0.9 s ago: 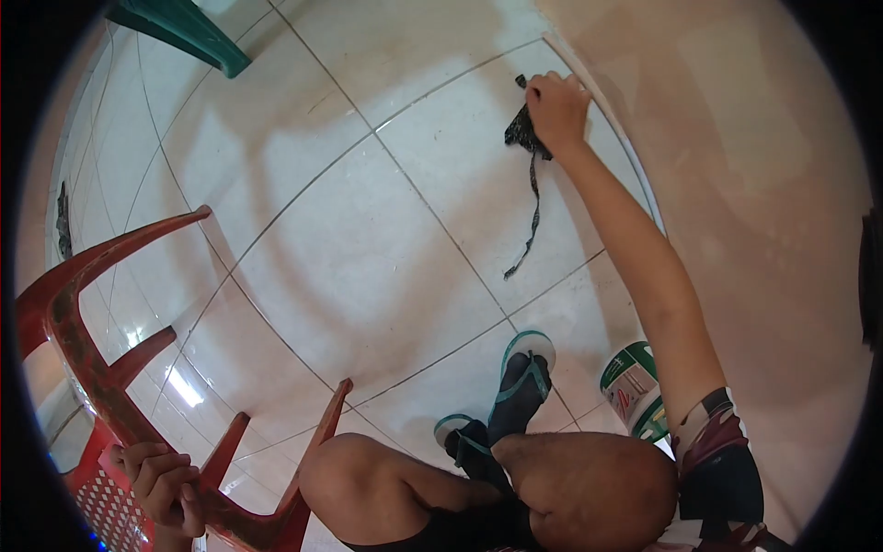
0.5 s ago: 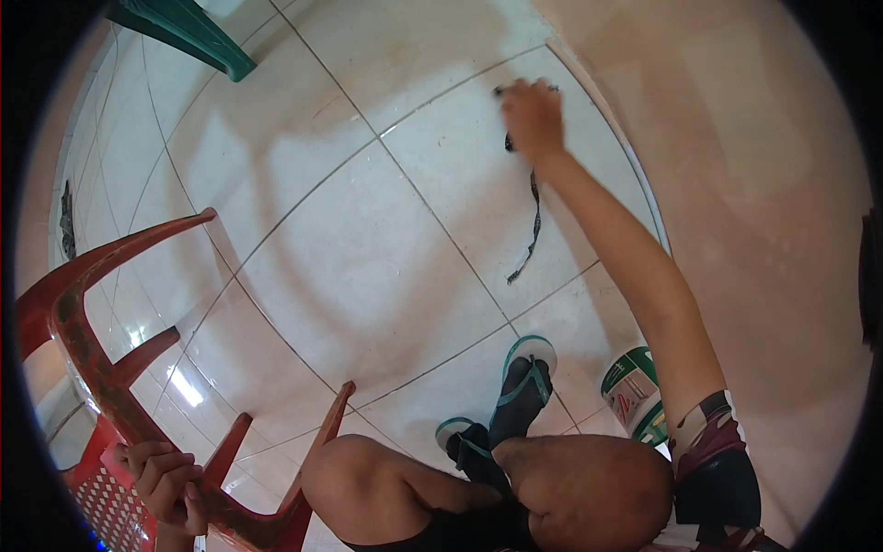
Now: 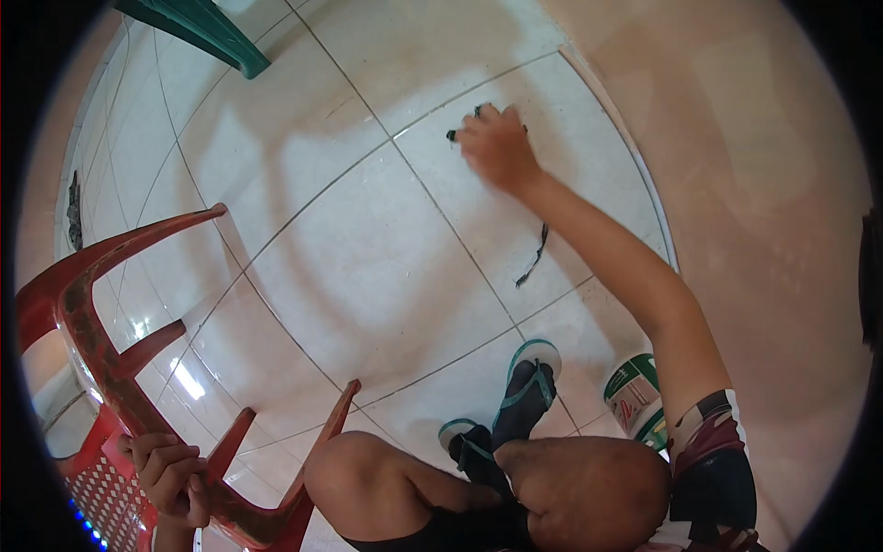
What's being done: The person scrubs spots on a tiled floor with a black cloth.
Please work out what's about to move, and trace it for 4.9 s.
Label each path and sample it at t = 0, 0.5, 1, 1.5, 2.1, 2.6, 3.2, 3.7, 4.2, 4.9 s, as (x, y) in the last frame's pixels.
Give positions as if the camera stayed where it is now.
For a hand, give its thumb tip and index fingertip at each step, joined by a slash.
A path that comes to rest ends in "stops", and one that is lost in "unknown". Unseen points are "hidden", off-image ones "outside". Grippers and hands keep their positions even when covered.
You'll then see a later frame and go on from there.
black cloth: (490, 146) (518, 153) (588, 208) (589, 223) (592, 194) (593, 193) (593, 198) (595, 198) (575, 254) (554, 285)
right hand: (467, 144)/(470, 142) (501, 153)/(499, 148) (587, 203)/(582, 184) (588, 211)/(580, 194) (592, 177)/(591, 163) (596, 171)/(595, 162) (593, 177)/(595, 169) (596, 172)/(597, 171) (577, 234)/(572, 224) (555, 270)/(557, 266)

